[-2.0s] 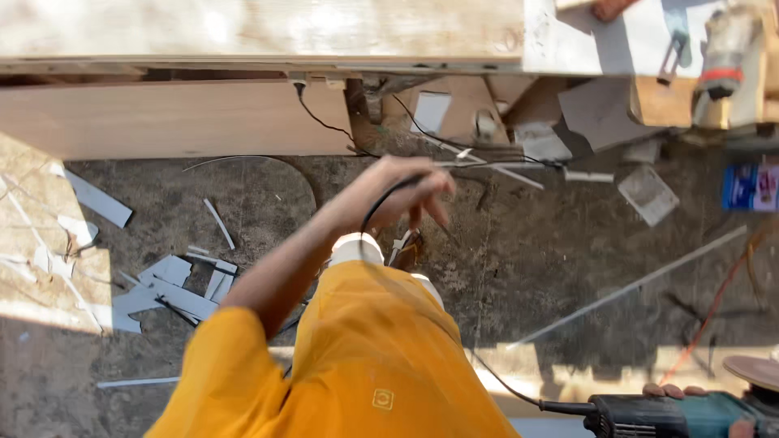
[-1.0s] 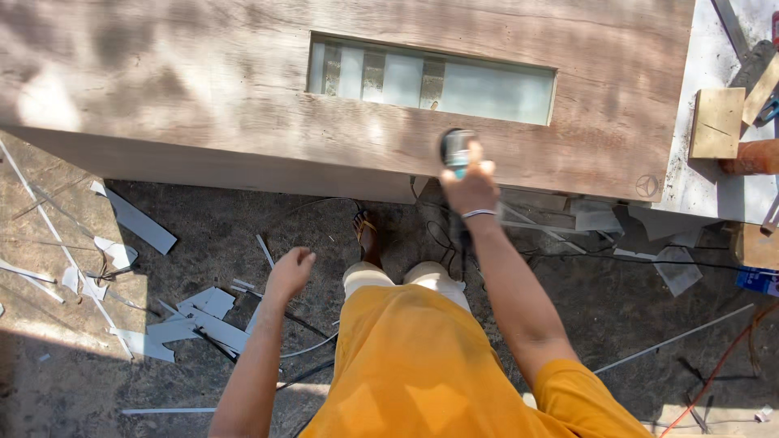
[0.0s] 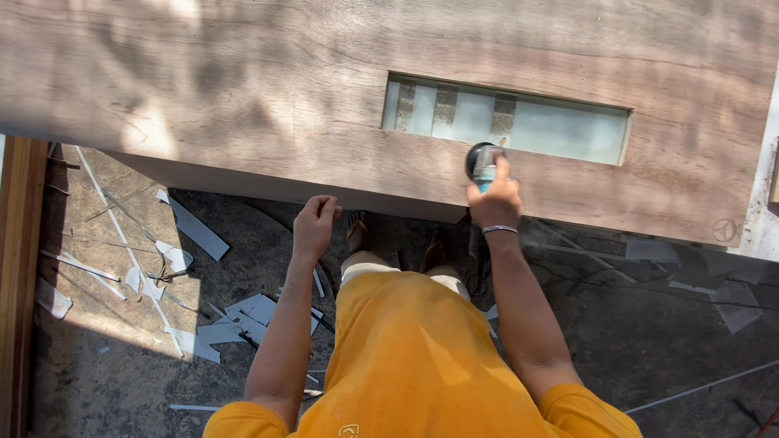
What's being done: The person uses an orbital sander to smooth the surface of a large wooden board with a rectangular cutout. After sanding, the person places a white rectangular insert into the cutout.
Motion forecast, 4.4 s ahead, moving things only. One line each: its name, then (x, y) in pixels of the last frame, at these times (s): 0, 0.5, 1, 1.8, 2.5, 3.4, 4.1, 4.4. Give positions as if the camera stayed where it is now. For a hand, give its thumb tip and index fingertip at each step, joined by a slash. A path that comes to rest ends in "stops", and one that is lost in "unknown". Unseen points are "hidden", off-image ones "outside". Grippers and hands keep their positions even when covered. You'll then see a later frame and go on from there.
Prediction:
teal corded sander with black disc: (486, 170) (412, 179) (518, 207) (709, 247) (676, 213) (695, 196) (734, 158) (767, 134)
left hand: (330, 203)/(335, 202) (296, 152)/(266, 127) (300, 152)/(271, 125) (362, 156)/(324, 139) (472, 138)/(432, 128) (470, 148)/(428, 136) (550, 147)/(502, 137) (544, 147)/(498, 136)
right hand: (475, 189)/(499, 158) (404, 199)/(422, 165) (501, 218)/(535, 198) (685, 246)/(734, 237) (662, 227)/(696, 205) (679, 211)/(709, 189) (718, 177)/(749, 148) (746, 150)/outside

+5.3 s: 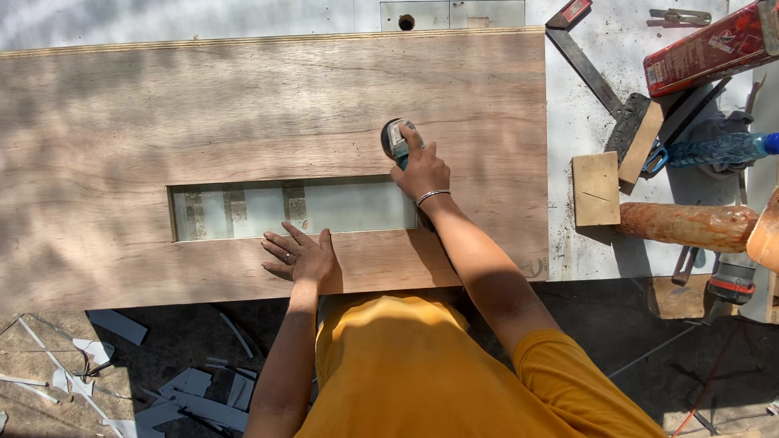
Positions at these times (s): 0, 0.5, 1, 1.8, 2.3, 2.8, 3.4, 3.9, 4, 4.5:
teal corded sander with black disc: (400, 147) (524, 122) (339, 78) (308, 45) (486, 46) (468, 53) (527, 31) (428, 33) (471, 30) (542, 144)
left hand: (326, 227)/(284, 225) (307, 199)/(269, 204) (297, 121)/(265, 123) (301, 123)/(269, 120) (323, 106)/(305, 85) (338, 58)/(320, 30) (336, 58)/(317, 34) (336, 55)/(319, 29) stops
right hand: (399, 168)/(405, 128) (505, 134)/(535, 102) (344, 101)/(342, 57) (312, 69)/(313, 20) (474, 60)/(501, 24) (454, 70)/(479, 34) (511, 46)/(539, 11) (425, 55)/(438, 12) (461, 52)/(482, 13) (526, 154)/(562, 129)

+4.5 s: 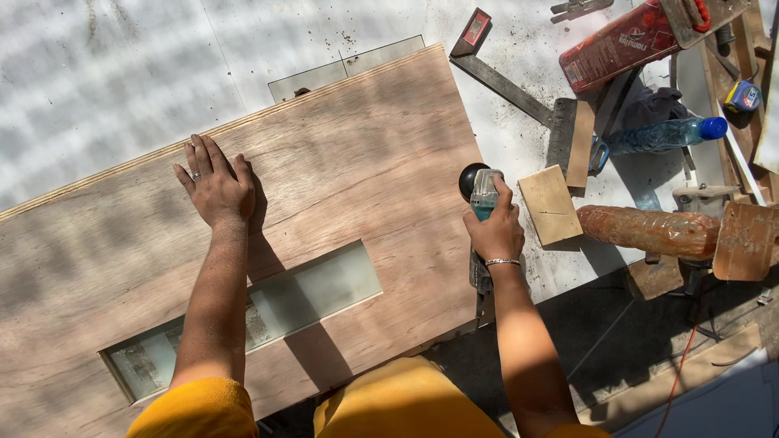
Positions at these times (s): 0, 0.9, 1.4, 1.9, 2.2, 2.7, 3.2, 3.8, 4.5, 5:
teal corded sander with black disc: (483, 198) (355, 134) (424, 187) (57, 241) outside (224, 173) outside (40, 241) outside (135, 197)
left hand: (242, 154)/(207, 135) (226, 168)/(200, 149) (11, 245)/outside outside outside outside outside outside outside outside
right hand: (471, 213)/(498, 177) (357, 157)/(364, 112) (406, 200)/(432, 170) (57, 262)/(50, 214) outside (210, 190)/(224, 148) outside (35, 259)/(36, 217) outside (131, 213)/(135, 168)

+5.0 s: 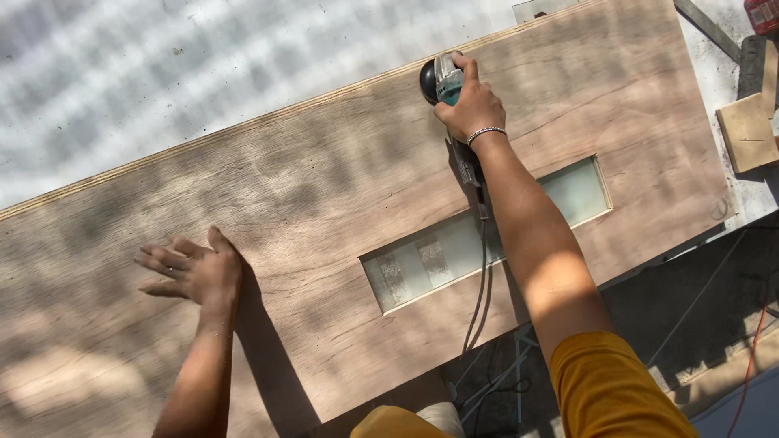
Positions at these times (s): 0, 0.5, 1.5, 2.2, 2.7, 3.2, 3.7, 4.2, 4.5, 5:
teal corded sander with black disc: (448, 88) (593, 53) (624, 120) (390, 122) (492, 86) (360, 136) (568, 59) (549, 67) (395, 115) (506, 78)
large wooden board with rectangular cutout: (268, 274) (280, 265) (283, 281) (272, 293) stops
left hand: (211, 229)/(173, 234) (409, 91)/(407, 67) (475, 80)/(447, 82) (369, 198)/(355, 189) (369, 196)/(357, 191) (364, 202)/(362, 203) (367, 197)/(366, 198) stops
right hand: (443, 104)/(454, 57) (582, 76)/(606, 37) (610, 135)/(636, 100) (397, 148)/(389, 102) (482, 103)/(500, 57) (367, 159)/(357, 111) (559, 76)/(576, 32) (538, 85)/(555, 40) (399, 142)/(395, 95) (501, 99)/(510, 53)

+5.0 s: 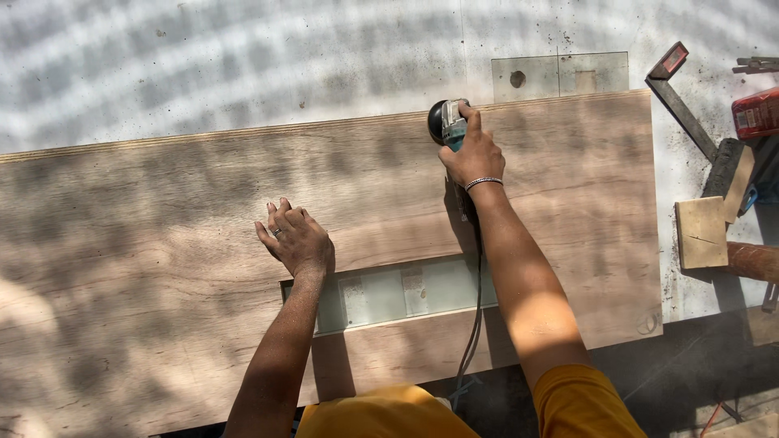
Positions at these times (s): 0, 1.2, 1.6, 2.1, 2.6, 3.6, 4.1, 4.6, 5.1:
teal corded sander with black disc: (454, 131) (386, 136) (273, 154) (438, 137) (258, 152) (539, 121) (630, 115) (555, 114) (347, 145)
right hand: (446, 149)/(462, 109) (380, 156)/(394, 114) (279, 174)/(275, 130) (425, 155)/(443, 116) (265, 179)/(258, 133) (527, 136)/(553, 101) (615, 129)/(643, 97) (544, 134)/(568, 98) (345, 168)/(354, 125)

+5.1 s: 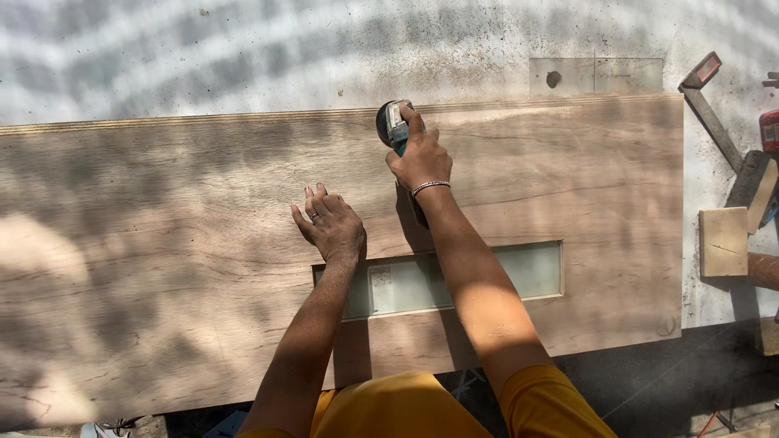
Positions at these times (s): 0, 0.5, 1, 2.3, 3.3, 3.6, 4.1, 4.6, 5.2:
teal corded sander with black disc: (398, 131) (540, 129) (700, 129) (191, 164) (413, 141) (287, 144) (7, 162) (77, 147) (54, 199)
left hand: (338, 196)/(334, 197) (340, 196)/(336, 196) (337, 205)/(331, 202) (90, 265)/(52, 258) (94, 261)/(59, 252) (85, 265)/(46, 257) (24, 278)/(22, 266) outside outside
right hand: (395, 154)/(407, 111) (528, 145)/(552, 108) (683, 139)/(716, 113) (199, 181)/(192, 135) (397, 153)/(422, 117) (278, 160)/(294, 119) (10, 187)/(6, 135) (78, 171)/(83, 124) (63, 224)/(58, 177)

